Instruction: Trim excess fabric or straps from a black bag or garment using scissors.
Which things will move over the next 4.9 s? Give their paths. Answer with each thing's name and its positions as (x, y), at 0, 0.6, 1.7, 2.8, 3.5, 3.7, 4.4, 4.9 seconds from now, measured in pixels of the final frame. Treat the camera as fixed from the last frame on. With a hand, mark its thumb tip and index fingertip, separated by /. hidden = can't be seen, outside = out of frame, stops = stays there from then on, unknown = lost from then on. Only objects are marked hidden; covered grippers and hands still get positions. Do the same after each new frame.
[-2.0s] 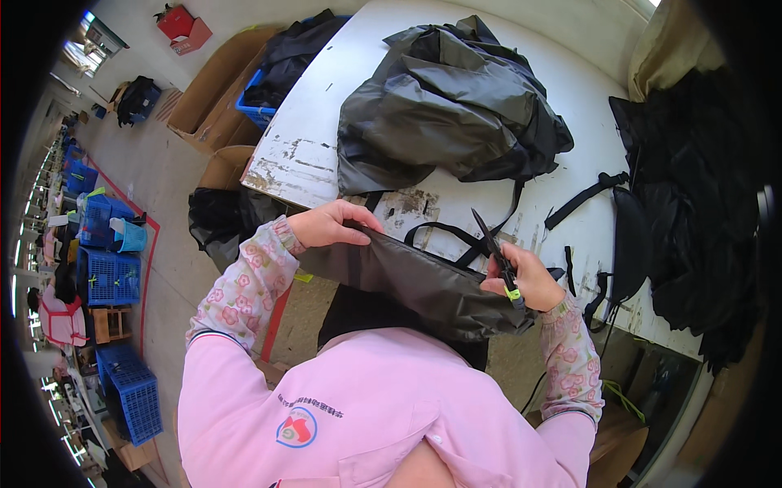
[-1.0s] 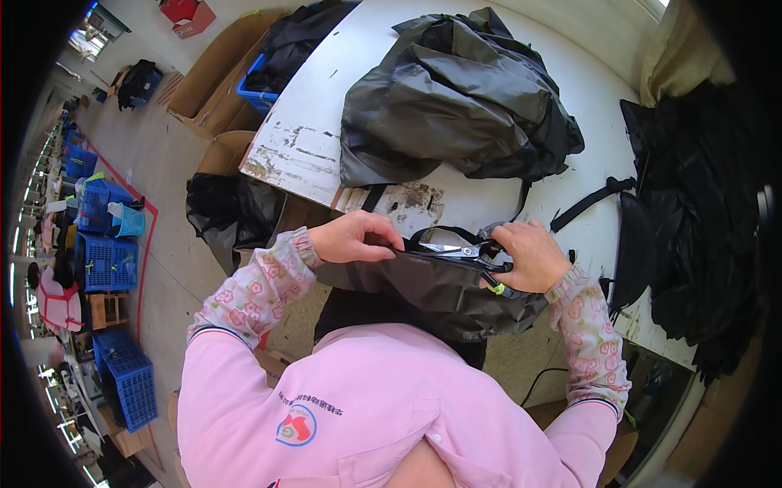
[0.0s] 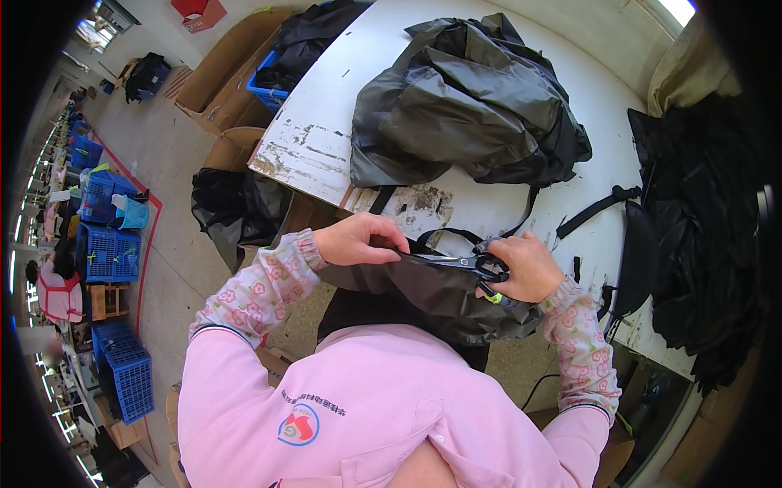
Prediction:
black-handled scissors with neon tag: (473, 264) (471, 263) (456, 262) (450, 263) (451, 266) (456, 267) (510, 259) (614, 179)
olive and black fabric bag: (434, 293) (431, 291) (427, 292) (426, 293) (428, 295) (428, 295) (431, 290) (488, 199)
left hand: (398, 262)/(406, 256) (397, 261)/(406, 254) (390, 275)/(404, 260) (385, 277)/(397, 261) (390, 279)/(403, 263) (392, 280)/(406, 263) (390, 270)/(403, 253) (443, 67)/(455, 49)
right hand: (482, 292)/(499, 262) (480, 292)/(497, 264) (467, 289)/(482, 257) (463, 291)/(481, 264) (464, 297)/(485, 270) (466, 297)/(487, 271) (507, 291)/(527, 270) (628, 208)/(636, 195)

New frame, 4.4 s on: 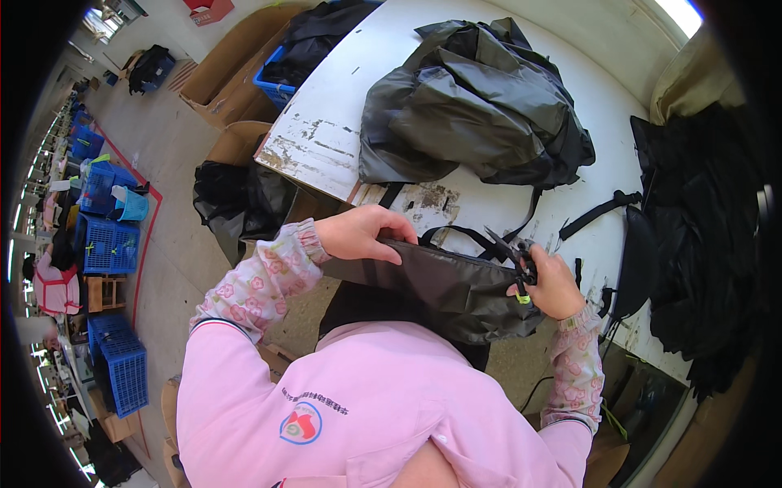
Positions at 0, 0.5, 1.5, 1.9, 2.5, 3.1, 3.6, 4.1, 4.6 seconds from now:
black-handled scissors with neon tag: (514, 259) (617, 183) (534, 283) (562, 292) (549, 291) (548, 300) (545, 305) (548, 308) (579, 224)
olive and black fabric bag: (437, 287) (498, 198) (472, 194) (473, 194) (476, 200) (471, 209) (469, 209) (469, 205) (244, 185)
left hand: (397, 265)/(411, 249) (459, 68)/(471, 51) (388, 190)/(393, 176) (377, 174)/(375, 171) (502, 283)/(511, 271) (499, 286)/(498, 281) (500, 284)/(500, 280) (500, 280)/(499, 275) (163, 133)/(161, 134)
right hand: (510, 290)/(531, 270) (630, 211)/(638, 199) (528, 289)/(539, 278) (545, 293)/(559, 289) (527, 300)/(543, 292) (540, 325)/(568, 304) (540, 333)/(565, 310) (538, 333)/(564, 317) (552, 237)/(572, 231)

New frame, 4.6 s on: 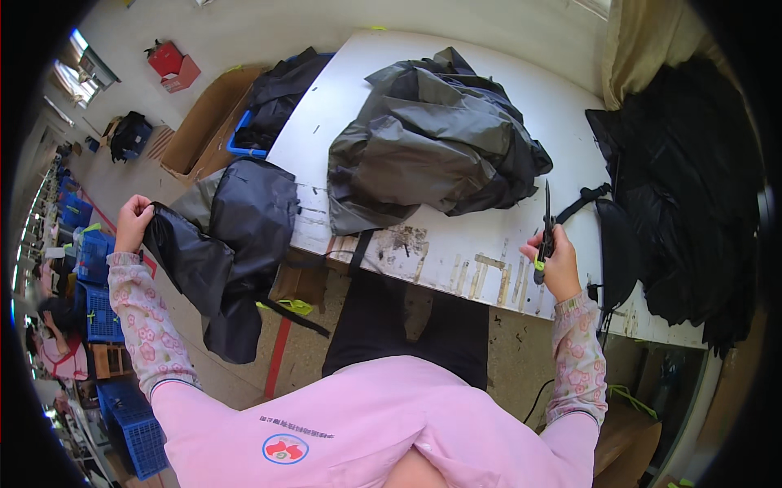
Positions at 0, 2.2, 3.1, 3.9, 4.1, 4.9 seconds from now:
black-handled scissors with neon tag: (546, 232) (516, 286) (454, 273) (554, 268) (544, 283) (528, 306)
olive and black fabric bag: (232, 250) (237, 271) stops
olive and black fabric bag: (430, 146) (407, 282) (389, 284) (411, 277) stops
left hand: (151, 207)/(150, 208) (380, 259)/(384, 248) (351, 271)/(356, 250) (472, 304)/(476, 278) (483, 312)/(486, 298) unknown
right hand: (522, 250)/(541, 240) (502, 298)/(510, 276) (455, 287)/(460, 272) (523, 293)/(533, 281) (519, 308)/(534, 295) (539, 334)/(560, 306)

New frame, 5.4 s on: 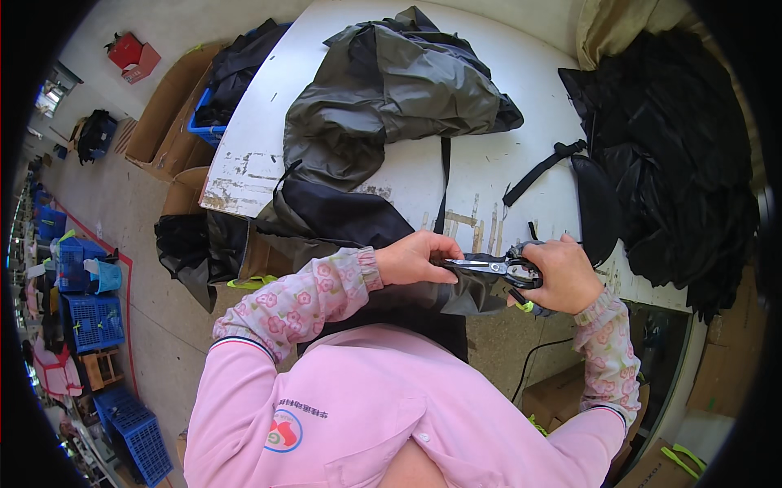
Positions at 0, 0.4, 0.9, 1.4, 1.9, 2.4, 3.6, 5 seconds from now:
black-handled scissors with neon tag: (503, 268) (511, 262) (500, 266) (507, 271) (512, 248) (550, 220) (520, 221) (465, 237)
olive and black fabric bag: (373, 242) (370, 242) (368, 243) (369, 243) (379, 258) (399, 257) (395, 257) (384, 262)
left hand: (454, 283)/(460, 271) (454, 284)/(461, 272) (452, 284)/(457, 271) (455, 286)/(461, 274) (425, 278)/(424, 260) (361, 254)/(356, 240) (366, 251)/(367, 243) (362, 260)/(363, 225)
right hand: (516, 296)/(536, 268) (509, 295)/(532, 271) (512, 295)/(531, 263) (519, 299)/(539, 274) (496, 266)/(508, 255) (530, 242)/(541, 235) (513, 246)/(527, 236) (463, 274)/(488, 245)

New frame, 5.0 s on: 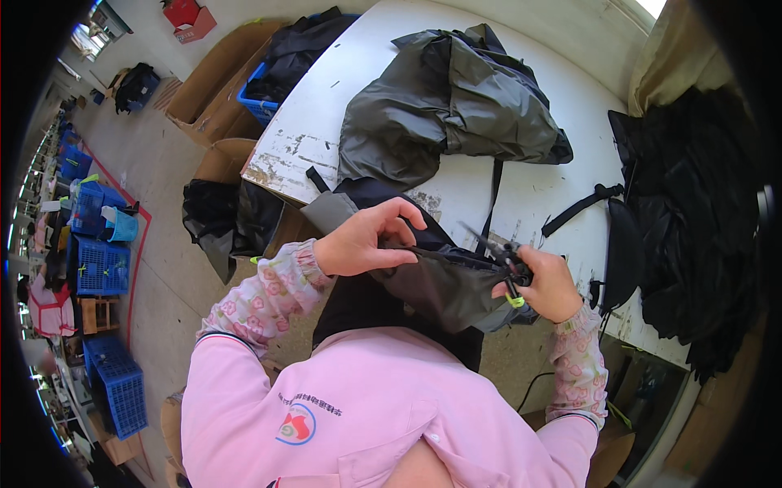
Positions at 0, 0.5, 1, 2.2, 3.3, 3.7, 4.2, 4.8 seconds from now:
black-handled scissors with neon tag: (506, 259) (626, 220) (521, 250) (569, 261) (530, 284) (540, 282) (533, 287) (525, 271)
olive and black fabric bag: (428, 268) (472, 216) (437, 170) (440, 199) (429, 203) stops
left hand: (409, 263)/(417, 229) (390, 118)/(397, 81) (461, 234)/(468, 218) (474, 267)/(491, 257) (475, 280)/(487, 272) (476, 279)/(486, 271) (477, 282)/(488, 275) (485, 283)/(494, 268)
right hand: (498, 293)/(525, 270) (598, 245)/(615, 233) (517, 260)/(530, 246) (530, 284)/(540, 279) (543, 307)/(562, 289) (549, 305)/(569, 281) (547, 309)/(564, 290) (509, 292)/(528, 275)

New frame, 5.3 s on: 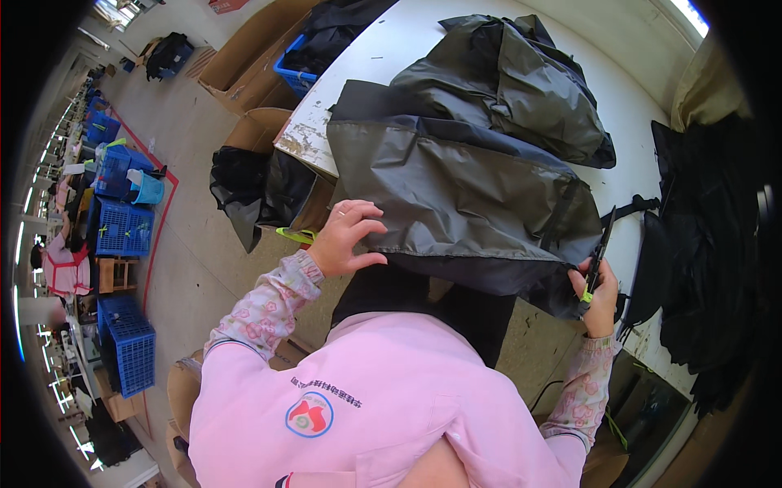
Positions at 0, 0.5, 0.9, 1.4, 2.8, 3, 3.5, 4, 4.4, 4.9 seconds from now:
black-handled scissors with neon tag: (598, 256) (590, 263) (599, 176) (612, 147) (552, 278) (558, 295) (558, 280) (593, 290) (562, 271) (484, 247)
olive and black fabric bag: (458, 201) (452, 199) (246, 167) (254, 174) (259, 189) stops
olive and black fabric bag: (507, 88) (507, 88) (507, 88) (489, 96) (478, 243) (485, 243) (474, 245) (468, 260) (455, 256) (423, 264)
left hand: (383, 257)/(380, 232) (357, 217)/(358, 208) (138, 151)/(135, 155) (309, 201)/(303, 193) (427, 259)/(434, 243) (433, 249)/(441, 234) (410, 230)/(418, 212) (395, 220)/(390, 205) (384, 238)/(386, 217) (406, 244)/(401, 228)
right hand: (572, 272)/(583, 271) (565, 277)/(577, 275) (576, 181)/(587, 181) (590, 146)/(606, 150) (542, 295)/(556, 282) (547, 306)/(561, 294) (550, 290)/(559, 279) (571, 313)/(584, 300) (548, 291)/(564, 280) (484, 282)/(513, 248)

